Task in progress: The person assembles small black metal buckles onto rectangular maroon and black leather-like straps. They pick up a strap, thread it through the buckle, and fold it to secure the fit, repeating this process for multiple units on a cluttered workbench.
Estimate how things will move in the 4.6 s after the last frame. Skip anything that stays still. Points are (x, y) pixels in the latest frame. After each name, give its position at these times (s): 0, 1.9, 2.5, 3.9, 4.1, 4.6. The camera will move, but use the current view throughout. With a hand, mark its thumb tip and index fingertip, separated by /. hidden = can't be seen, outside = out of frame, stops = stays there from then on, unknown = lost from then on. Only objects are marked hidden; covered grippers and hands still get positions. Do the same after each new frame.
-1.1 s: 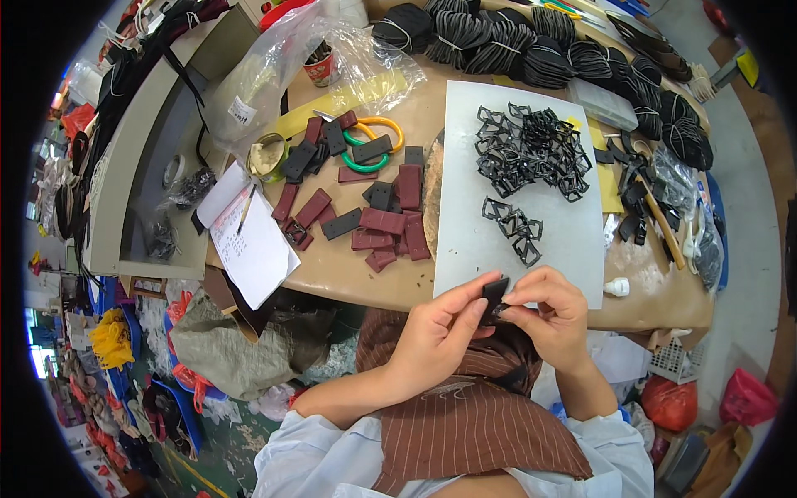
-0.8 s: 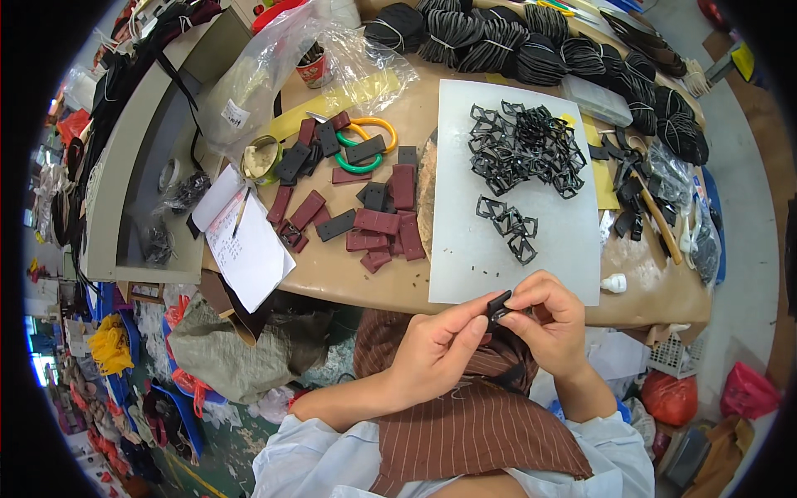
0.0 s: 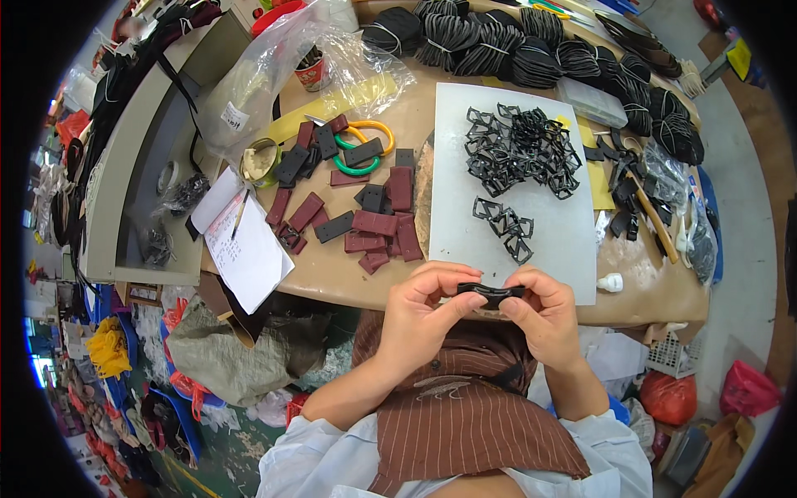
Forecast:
black leather strap: (491, 291) (625, 255) stops
black metal buckle: (492, 299) (625, 255) stops
black metal buckle: (518, 249) (497, 289) (473, 296) (515, 302) (524, 335) (510, 308)
black leather strap: (372, 198) (372, 198) (372, 198) hidden (410, 197) (500, 275)
maroon leather strap: (375, 223) (375, 223) (375, 223) (380, 197) stops
left hand: (480, 305)/(476, 287) (492, 284)/(500, 281) (463, 296)/(454, 262) (359, 179)/(349, 180) (396, 192)/(400, 178) (484, 290)/(500, 263)
right hand: (505, 306)/(504, 290) (517, 309)/(517, 271) (474, 320)/(479, 302) (526, 311)/(535, 287) (529, 332)/(537, 317) (519, 316)/(529, 297)

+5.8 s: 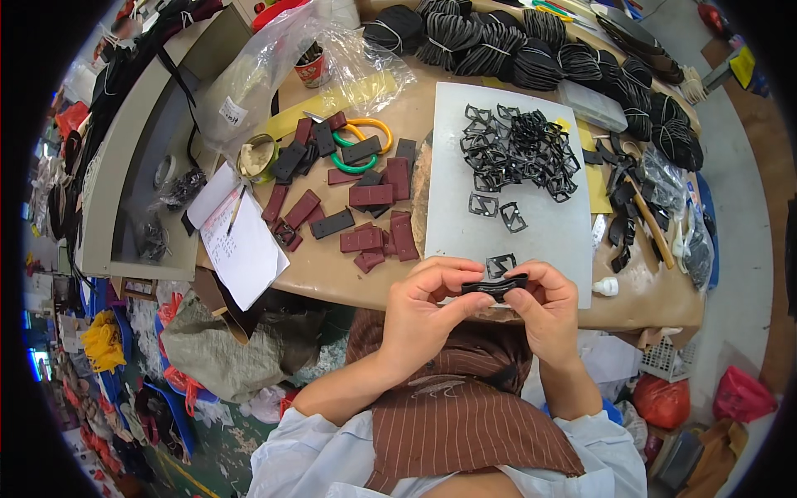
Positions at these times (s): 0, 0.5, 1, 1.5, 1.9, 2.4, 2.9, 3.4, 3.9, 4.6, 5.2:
black metal buckle: (496, 290) (489, 307) (515, 284) (518, 287) hidden hidden hidden hidden hidden hidden hidden
black metal buckle: (501, 265) (501, 265) (501, 265) (501, 265) (501, 265) (483, 314) (470, 304) (454, 353) (441, 374) (458, 315) (494, 293)
black leather strap: (494, 284) (488, 307) (507, 282) (509, 285) hidden hidden hidden hidden hidden hidden hidden
small white glue bottle: (605, 288) (605, 288) (605, 288) (605, 288) (605, 288) (605, 288) (605, 288) (605, 288) (605, 288) (641, 293) (687, 299)
left hand: (482, 295)/(479, 271) (477, 314)/(477, 293) (503, 272)/(501, 279) (506, 280)/(508, 279) (488, 276)/(480, 246) (475, 306)/(481, 299) (460, 303)/(447, 260) (450, 347)/(449, 283) (447, 353)/(446, 311) (454, 311)/(451, 280) (478, 302)/(480, 292)
right hand: (507, 296)/(508, 279) (495, 315)/(500, 299) (531, 288)/(520, 273) (537, 284)/(524, 270) (612, 252)/(618, 236) (494, 326)/(488, 299) (466, 330)/(472, 317) (467, 363)/(451, 339) (463, 380)/(462, 364) (638, 305)/(642, 290) (497, 323)/(488, 311)

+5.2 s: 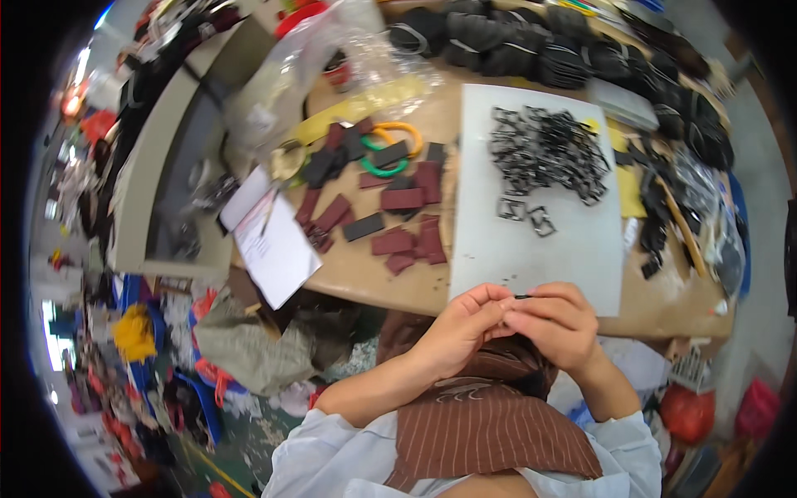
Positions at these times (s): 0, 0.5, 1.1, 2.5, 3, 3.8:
black metal buckle: (519, 299) (539, 306) (539, 365) (531, 323) (521, 327) (525, 309)
maroon leather strap: (394, 240) (401, 238) (463, 258) (523, 308) (517, 313) (526, 301)
left hand: (504, 307)/(507, 296) (399, 249)/(396, 233) (453, 252)/(458, 236) (505, 320)/(522, 300) (505, 331)/(517, 302) (511, 313)/(512, 296)
right hand: (522, 328)/(513, 317) (537, 312)/(536, 296) (541, 354)/(552, 335) (534, 333)/(542, 317) (523, 335)/(530, 318) (535, 317)/(538, 297)

